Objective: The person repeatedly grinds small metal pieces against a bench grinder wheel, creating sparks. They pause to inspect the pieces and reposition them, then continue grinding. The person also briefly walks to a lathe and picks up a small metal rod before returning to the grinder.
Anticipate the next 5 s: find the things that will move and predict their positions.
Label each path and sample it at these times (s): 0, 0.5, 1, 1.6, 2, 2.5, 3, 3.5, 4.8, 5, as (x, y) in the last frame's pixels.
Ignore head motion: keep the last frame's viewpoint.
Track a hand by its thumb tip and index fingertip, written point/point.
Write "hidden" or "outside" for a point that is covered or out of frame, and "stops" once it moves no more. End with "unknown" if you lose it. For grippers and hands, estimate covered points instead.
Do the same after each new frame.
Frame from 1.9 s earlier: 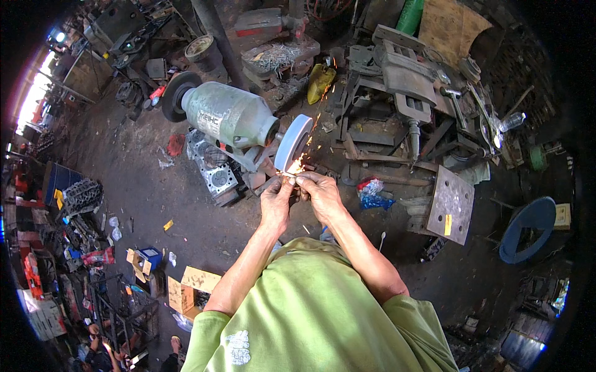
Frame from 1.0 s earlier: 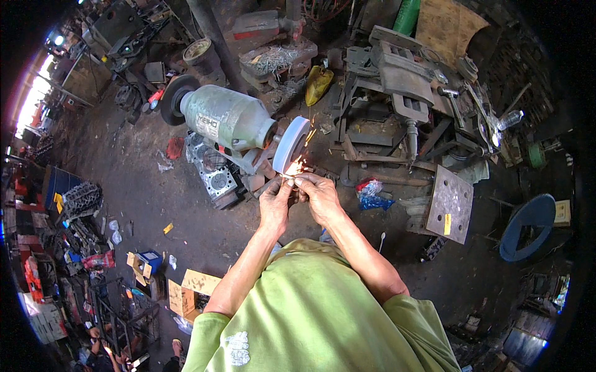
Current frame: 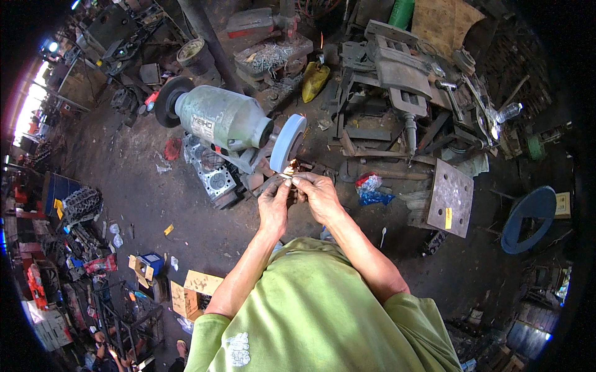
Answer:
small slim metal tool bit: (287, 177) (287, 176) (287, 177) (288, 180) (287, 177) (288, 176) (287, 176) (297, 186) (293, 202) (293, 201)
left hand: (288, 182)/(292, 180) (287, 181)/(291, 179) (287, 181)/(291, 179) (287, 185)/(291, 184) (287, 181)/(291, 181) (287, 181)/(291, 180) (287, 181)/(290, 181) (296, 191)/(297, 186) (292, 207)/(290, 196) (292, 207)/(291, 199)
right hand: (296, 180)/(290, 180) (296, 179)/(290, 180) (296, 179)/(290, 180) (297, 183)/(291, 184) (296, 178)/(291, 180) (297, 178)/(291, 180) (296, 178)/(291, 179) (304, 187)/(297, 188) (299, 206)/(292, 203) (298, 204)/(291, 201)

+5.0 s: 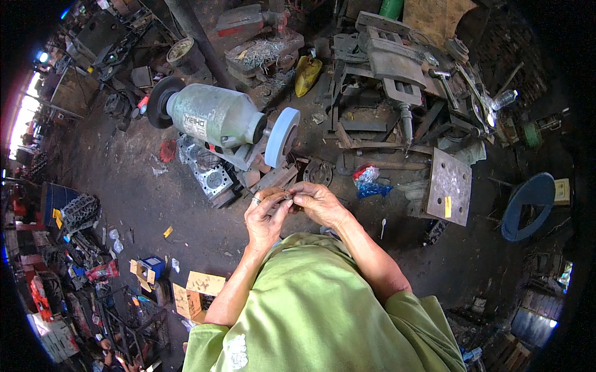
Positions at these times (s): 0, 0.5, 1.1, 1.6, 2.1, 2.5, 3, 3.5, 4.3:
small slim metal tool bit: (291, 196) (286, 191) (280, 188) (277, 182) (275, 176) stops
left hand: (290, 202)/(288, 194) (283, 196)/(282, 192) (276, 195)/(276, 189) (272, 192)/(273, 185) (268, 186)/(267, 180) stops
right hand: (296, 198)/(289, 196) (289, 198)/(287, 196) (284, 190)/(281, 191) (280, 184)/(278, 183) (276, 179)/(274, 179) stops

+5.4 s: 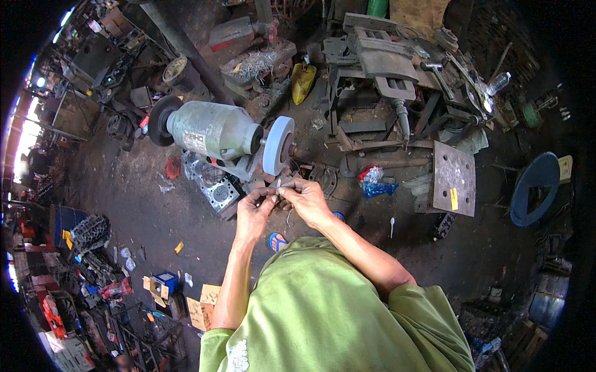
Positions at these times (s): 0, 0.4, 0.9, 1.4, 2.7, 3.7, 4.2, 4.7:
small slim metal tool bit: (278, 186) (276, 183) (276, 182) (276, 182) (274, 197) (253, 222) (231, 234) (163, 213)
left hand: (275, 198)/(274, 193) (272, 193)/(272, 188) (272, 193)/(273, 187) (271, 193)/(272, 187) (272, 208)/(272, 203) (252, 232)/(253, 226) (232, 239)/(231, 236) (166, 218)/(166, 215)
right hand: (281, 190)/(277, 189) (278, 185)/(275, 185) (277, 185)/(274, 186) (277, 185)/(274, 185) (277, 200)/(277, 205) (256, 227)/(256, 232) (310, 220)/(314, 219) (344, 236)/(346, 234)

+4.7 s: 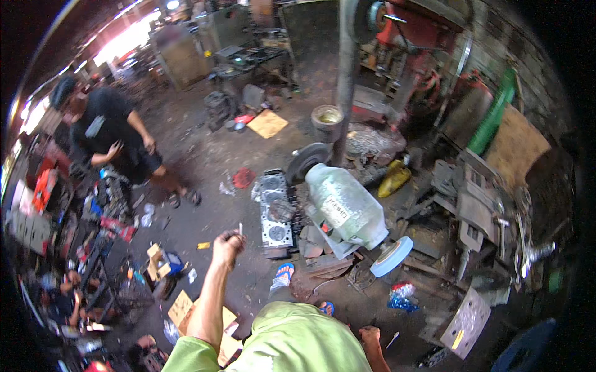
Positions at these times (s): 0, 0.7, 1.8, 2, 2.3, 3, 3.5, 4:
small slim metal tool bit: (240, 230) hidden hidden hidden (338, 284) (365, 283) (364, 278) (361, 274)
left hand: (240, 236)/(241, 232) (328, 120)/(330, 118) (264, 192)/(263, 192) (286, 242)/(287, 239) (330, 285)/(334, 283) (359, 289)/(360, 286) (356, 283)/(358, 281) (351, 278)/(354, 276)
right hand: (359, 329)/(361, 329) (314, 348)/(313, 348) (332, 306)/(335, 311) (326, 291)/(330, 292) (337, 292)/(336, 289) (367, 287)/(366, 284) (366, 282)/(365, 279) (365, 279)/(363, 277)

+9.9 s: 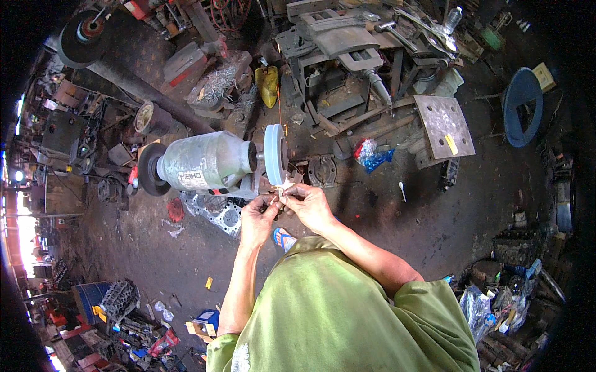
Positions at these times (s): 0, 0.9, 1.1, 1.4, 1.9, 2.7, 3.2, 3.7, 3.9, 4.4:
right hand: (283, 198)/(280, 197) (286, 205)/(285, 203) (288, 208)/(286, 204) (287, 210)/(284, 204) (286, 210)/(286, 202) (286, 203)/(285, 201) (284, 199)/(283, 197) stops

